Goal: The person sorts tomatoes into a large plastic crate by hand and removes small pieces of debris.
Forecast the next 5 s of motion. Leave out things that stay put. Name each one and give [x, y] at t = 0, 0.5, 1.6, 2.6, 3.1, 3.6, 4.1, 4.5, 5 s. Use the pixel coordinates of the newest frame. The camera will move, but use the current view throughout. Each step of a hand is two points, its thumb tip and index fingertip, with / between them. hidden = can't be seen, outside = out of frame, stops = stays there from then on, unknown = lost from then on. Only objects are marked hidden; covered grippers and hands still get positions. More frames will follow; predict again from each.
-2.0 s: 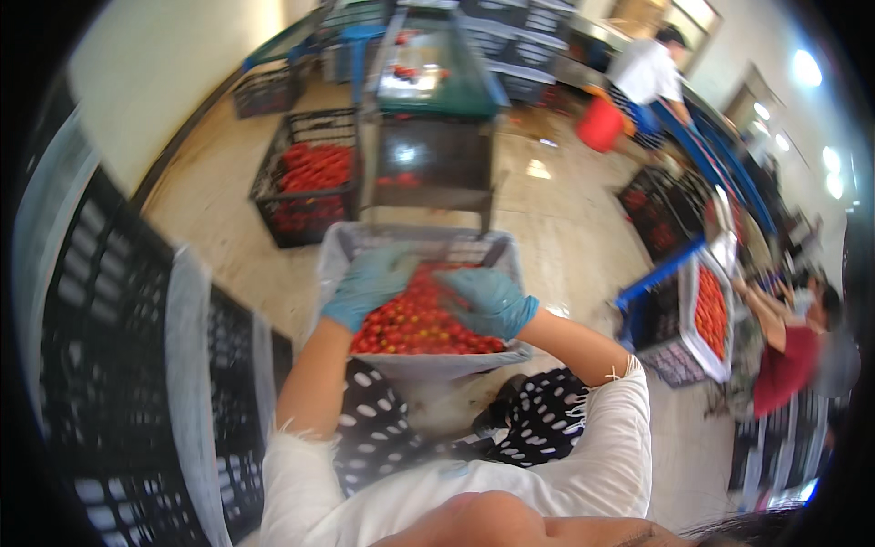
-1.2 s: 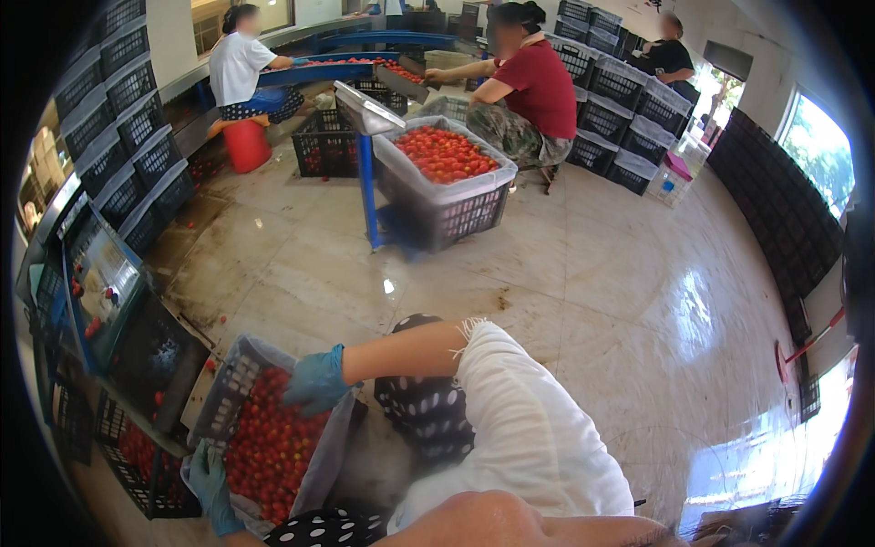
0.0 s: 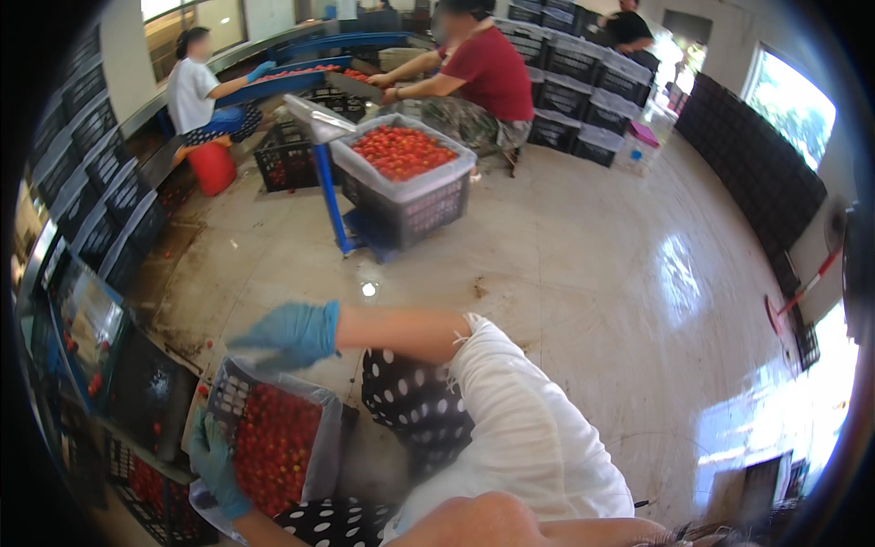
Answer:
left hand: [210, 422]/[205, 410] [292, 338]/[287, 318] [494, 223]/[497, 218] [462, 244]/[461, 235] [466, 249]/[465, 242] [465, 253]/[463, 242] stops
right hand: [269, 366]/[242, 339] [566, 146]/[581, 138] [597, 446]/[604, 449] [549, 261]/[554, 250] [526, 260]/[527, 248] stops

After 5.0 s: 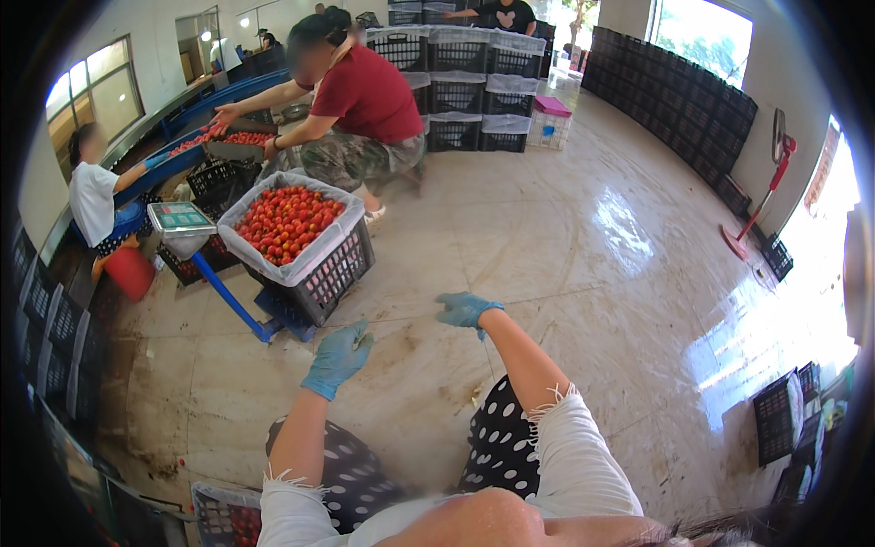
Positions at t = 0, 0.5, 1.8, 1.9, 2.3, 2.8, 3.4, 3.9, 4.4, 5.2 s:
small bits of green stem debris: [360, 341] [361, 339] [362, 338] [362, 338] [363, 339] [366, 341] hidden hidden hidden [382, 347]
right hand: [442, 315]/[440, 298] [444, 315]/[441, 295] [443, 317]/[443, 298] [443, 316]/[443, 297] [443, 315]/[441, 295] [443, 314]/[441, 295] [441, 313]/[437, 300] [431, 316]/[426, 303] [427, 317]/[423, 304] [415, 329]/[413, 312]

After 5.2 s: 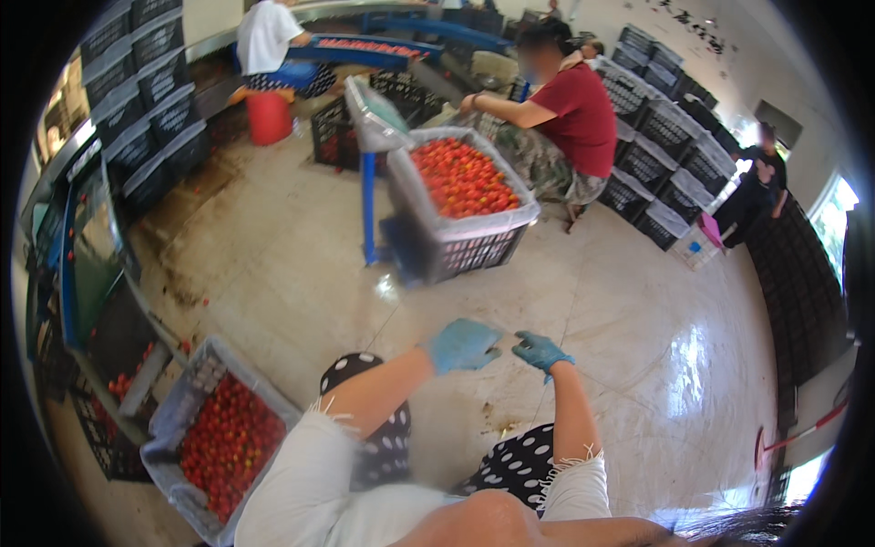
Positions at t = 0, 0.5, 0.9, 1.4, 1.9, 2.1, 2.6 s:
small bits of green stem debris: [492, 349] [491, 344] [490, 345] [489, 345] [489, 345] [491, 346] [489, 329]
left hand: [499, 352]/[492, 343] [499, 349]/[494, 338] [499, 348]/[499, 335] [493, 349]/[497, 333] [493, 349]/[499, 333] [494, 350]/[499, 335] [495, 329]/[500, 310]
right hand: [516, 348]/[521, 332] [516, 348]/[520, 331] [515, 345]/[519, 332] [514, 347]/[517, 329] [513, 347]/[517, 331] [514, 348]/[518, 332] [486, 283]/[500, 263]

